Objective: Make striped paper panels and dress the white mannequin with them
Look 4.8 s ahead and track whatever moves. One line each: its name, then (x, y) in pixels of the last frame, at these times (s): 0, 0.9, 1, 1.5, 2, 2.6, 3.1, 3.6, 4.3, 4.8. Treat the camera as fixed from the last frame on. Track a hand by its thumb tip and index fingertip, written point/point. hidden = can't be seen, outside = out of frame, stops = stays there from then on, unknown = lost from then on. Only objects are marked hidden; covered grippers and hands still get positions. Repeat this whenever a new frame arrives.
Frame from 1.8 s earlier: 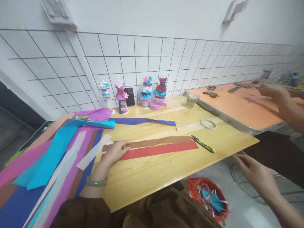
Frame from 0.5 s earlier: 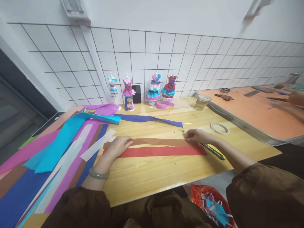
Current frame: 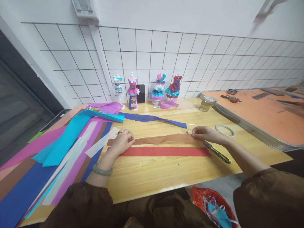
left hand: (134, 140)/(133, 141) (135, 141)/(136, 135) (135, 141)/(137, 136) (135, 142)/(137, 137) (135, 142)/(136, 137) (135, 142)/(136, 137) (134, 142)/(135, 137) (161, 159)/(160, 140) (152, 155)/(149, 138) (150, 151)/(144, 136)
right hand: (192, 135)/(193, 137) (194, 133)/(193, 132) (183, 134)/(181, 130) (146, 159)/(144, 141) (145, 160)/(144, 142) (158, 153)/(161, 138) (171, 149)/(175, 136) (171, 149)/(175, 137) (172, 150)/(175, 138) (174, 150)/(176, 138)

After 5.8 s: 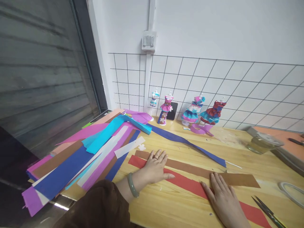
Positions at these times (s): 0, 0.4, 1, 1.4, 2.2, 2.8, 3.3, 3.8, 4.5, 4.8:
short white paper strip: (130, 147) (130, 147) (130, 147) (130, 147) (139, 158) (150, 154) (158, 151) (157, 153) (143, 144) (136, 140)
left hand: (173, 174)/(169, 156) (175, 177)/(169, 157) (174, 178)/(171, 159) (174, 176)/(171, 159) (174, 176)/(172, 159) (167, 162)/(168, 150) (156, 156)/(156, 153) (152, 156)/(153, 157) (142, 139)/(144, 136) (136, 137)/(135, 130)
right hand: (204, 189)/(204, 178) (213, 185)/(212, 178) (196, 171)/(204, 162) (169, 176)/(173, 162) (208, 191)/(204, 174) stops

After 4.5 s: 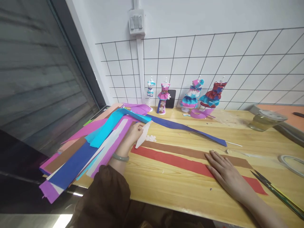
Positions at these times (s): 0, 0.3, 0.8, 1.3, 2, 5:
short white paper strip: (143, 134) (137, 132) stops
left hand: (142, 130)/(143, 127) (136, 129)/(134, 122) (137, 129)/(136, 121) (122, 129)/(119, 126) (117, 126)/(118, 124) (154, 135)/(154, 135)

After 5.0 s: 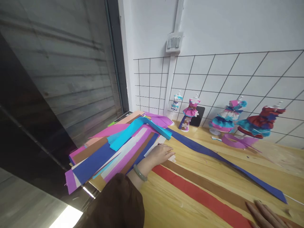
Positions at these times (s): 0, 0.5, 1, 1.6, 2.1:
left hand: (175, 154)/(175, 154) (175, 154)/(176, 151) (180, 160)/(180, 155) stops

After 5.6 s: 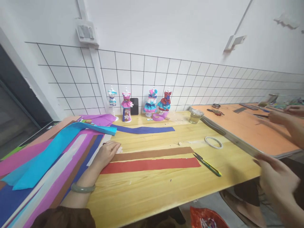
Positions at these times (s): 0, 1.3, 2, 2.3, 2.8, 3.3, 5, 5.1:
pink-purple paper strip: (160, 117) (147, 119) (133, 150) (143, 153) (147, 152) (152, 153) (154, 173) (154, 173)
left hand: (120, 145)/(122, 146) (124, 146)/(128, 146) (113, 140)/(120, 139) (112, 139)/(118, 138) (108, 139)/(112, 136) (112, 140)/(112, 137) (95, 175)/(92, 167) (95, 174)/(92, 168)
right hand: (263, 161)/(256, 153) (152, 124)/(147, 118) (145, 159)/(143, 148) (169, 159)/(166, 152) (190, 160)/(186, 154) (204, 162)/(200, 155) unknown

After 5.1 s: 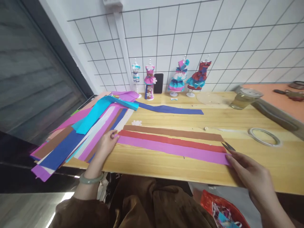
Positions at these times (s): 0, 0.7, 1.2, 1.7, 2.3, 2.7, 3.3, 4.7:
pink-purple paper strip: (167, 148) (168, 147) (173, 146) stops
left hand: (119, 136)/(117, 131) (120, 135)/(117, 131) (123, 134)/(120, 127) (185, 162)/(190, 164) (185, 157)/(183, 161) (184, 158)/(183, 160) (188, 160)/(190, 162) (174, 159)/(178, 155)
right hand: (229, 156)/(227, 153) (226, 157)/(227, 151) (235, 157)/(237, 151) (206, 163)/(198, 156) (202, 161)/(196, 156) (203, 161)/(196, 156) (210, 162)/(203, 155) unknown

